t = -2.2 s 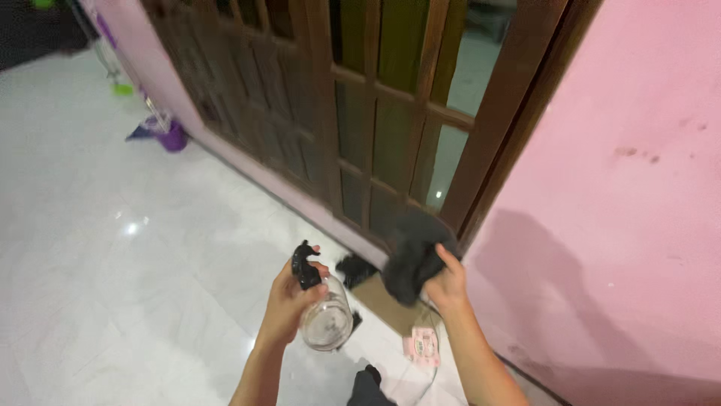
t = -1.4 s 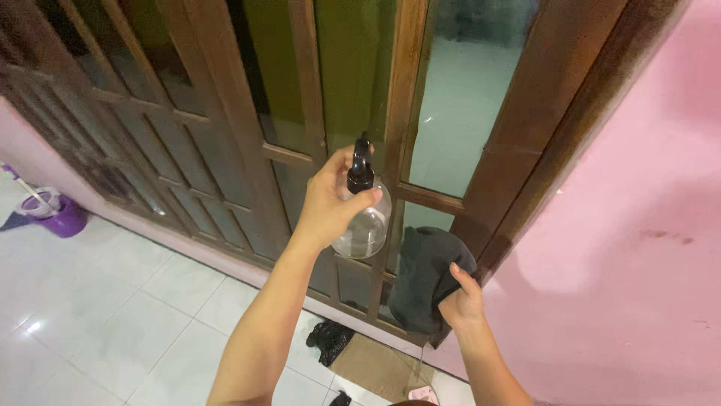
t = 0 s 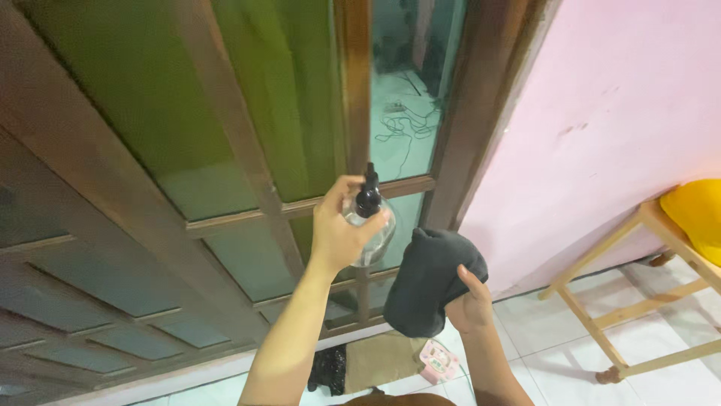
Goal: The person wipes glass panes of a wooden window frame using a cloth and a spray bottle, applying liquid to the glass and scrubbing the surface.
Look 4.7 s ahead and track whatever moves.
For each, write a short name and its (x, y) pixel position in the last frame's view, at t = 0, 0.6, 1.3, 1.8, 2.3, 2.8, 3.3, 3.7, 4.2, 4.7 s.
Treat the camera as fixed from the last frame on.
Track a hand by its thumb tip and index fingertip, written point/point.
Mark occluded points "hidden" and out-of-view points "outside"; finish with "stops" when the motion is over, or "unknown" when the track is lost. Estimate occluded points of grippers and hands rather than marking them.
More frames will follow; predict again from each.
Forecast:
clear spray bottle with black trigger: (368, 223) (393, 233) (399, 252) (393, 260) (399, 262) (394, 263) (397, 266) (393, 271) (386, 276) (380, 286)
dark grey and yellow cloth: (431, 280) (494, 245) (439, 52) (394, 189) (435, 60) (421, 193) (465, 69) (412, 209) (395, 168) (387, 143)
left hand: (387, 213)/(369, 189) (406, 220)/(385, 196) (409, 236)/(384, 212) (399, 243)/(376, 221) (406, 249)/(381, 223) (402, 250)/(381, 229) (405, 253)/(381, 232) (400, 259)/(374, 237) (394, 263)/(367, 241) (387, 273)/(362, 251)
right hand: (461, 268)/(444, 246) (511, 238)/(493, 222) (384, 56)/(413, 11) (373, 205)/(366, 175) (402, 58)/(404, 4) (416, 197)/(410, 179) (446, 45)/outside (410, 212)/(405, 190) (385, 165)/(376, 143) unknown

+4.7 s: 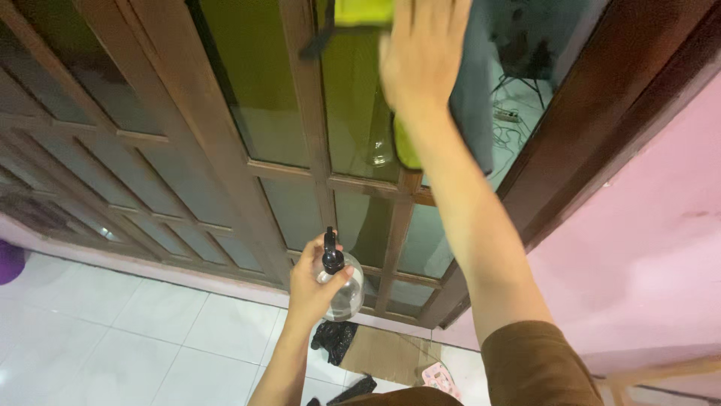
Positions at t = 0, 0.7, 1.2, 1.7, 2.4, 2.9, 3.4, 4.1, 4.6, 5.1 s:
clear spray bottle with black trigger: (338, 280) (332, 274) (327, 272) (328, 275) (332, 274) (330, 273) (308, 228) (287, 262) (295, 269) (316, 276)
dark grey and yellow cloth: (402, 128) (394, 72) (377, 160) (363, 175) (346, 193) (360, 189) (376, 186) (405, 259) (433, 300) (462, 349)
left hand: (350, 269)/(333, 237) (343, 265)/(326, 233) (337, 260)/(321, 231) (338, 263)/(321, 233) (341, 263)/(326, 232) (340, 263)/(325, 231) (325, 220)/(298, 180) (301, 252)/(285, 223) (309, 256)/(294, 231) (326, 265)/(309, 233)

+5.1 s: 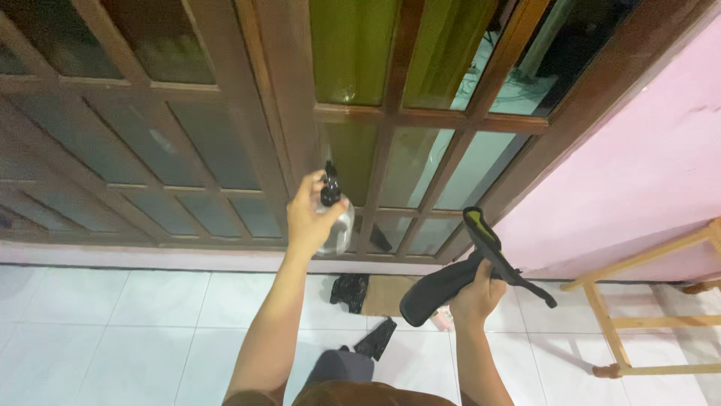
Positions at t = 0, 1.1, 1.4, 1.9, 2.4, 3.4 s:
clear spray bottle with black trigger: (335, 214) (174, 121) (177, 121) (180, 123) (184, 127) (142, 124)
dark grey and yellow cloth: (467, 268) (381, 53) outside (273, 96) outside (252, 7)
left hand: (345, 202)/(326, 175) (193, 121)/(182, 67) (196, 122)/(187, 68) (197, 124)/(193, 74) (197, 130)/(204, 89) (154, 129)/(170, 91)
right hand: (486, 258)/(481, 248) (379, 23)/(387, 24) outside (264, 108)/(273, 81) outside outside

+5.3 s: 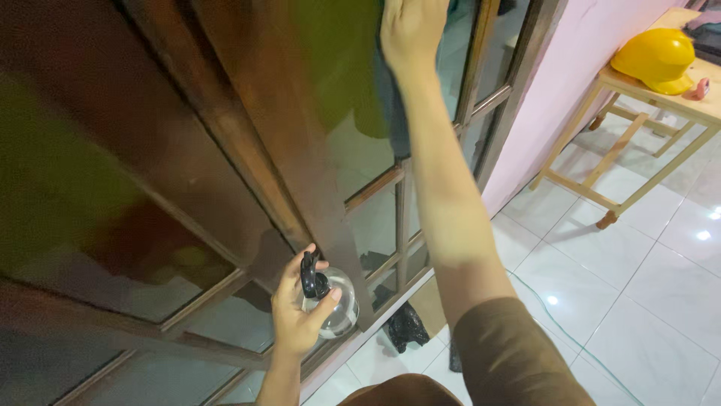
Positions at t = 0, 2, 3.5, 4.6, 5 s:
clear spray bottle with black trigger: (327, 298) (420, 251) (415, 275) (394, 292) (385, 292)
dark grey and yellow cloth: (394, 73) hidden (478, 65) (414, 61) (390, 146)
left hand: (339, 292)/(312, 250) (431, 247)/(409, 209) (425, 269)/(402, 231) (407, 287)/(376, 248) (398, 287)/(367, 248)

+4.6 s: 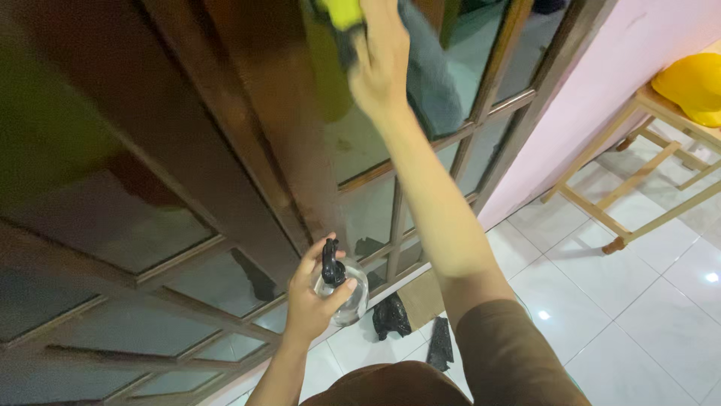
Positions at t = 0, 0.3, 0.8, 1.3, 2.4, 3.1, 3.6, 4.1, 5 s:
clear spray bottle with black trigger: (340, 286) (330, 285) (323, 289) (314, 293) (281, 279) (317, 283) (359, 294) (318, 275) (134, 304)
dark grey and yellow cloth: (400, 56) (361, 140) (375, 138) hidden (340, 183) (429, 229) (463, 256) (430, 250) (315, 263)
left hand: (353, 283)/(333, 239) (343, 281)/(321, 238) (337, 284)/(311, 244) (328, 286)/(301, 247) (297, 270)/(264, 229) (329, 271)/(301, 243) (370, 278)/(333, 246) (331, 262)/(291, 231) (152, 286)/(115, 266)
right hand: (355, 24)/outside (359, 145)/(343, 101) (374, 106)/(380, 84) unknown

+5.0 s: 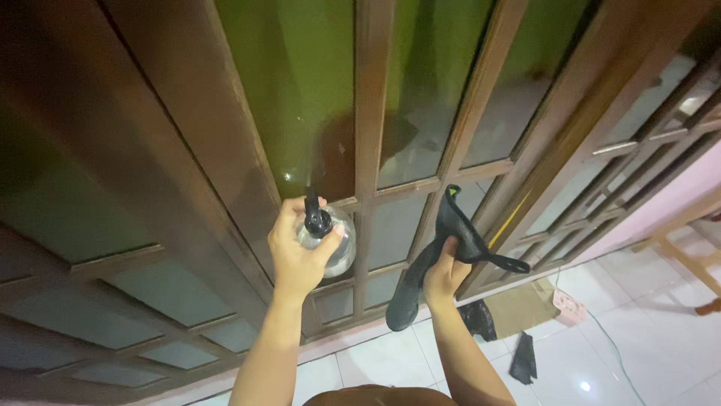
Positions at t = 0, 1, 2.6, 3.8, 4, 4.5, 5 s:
clear spray bottle with black trigger: (324, 237) (367, 212) (359, 268) (361, 275) (365, 275) (374, 277) (369, 282)
dark grey and yellow cloth: (447, 246) (458, 220) (432, 103) (498, 106) (506, 134) (401, 203) (470, 73)
left hand: (341, 225)/(318, 200) (386, 217)/(366, 157) (373, 260)/(358, 219) (376, 271)/(364, 229) (379, 271)/(369, 230) (389, 277)/(380, 233) (384, 281)/(375, 237)
right hand: (453, 239)/(450, 226) (458, 219)/(459, 204) (419, 105)/(434, 50) (547, 19)/(558, 8) (518, 101)/(561, 82) (393, 203)/(416, 175) (466, 22)/(478, 14)

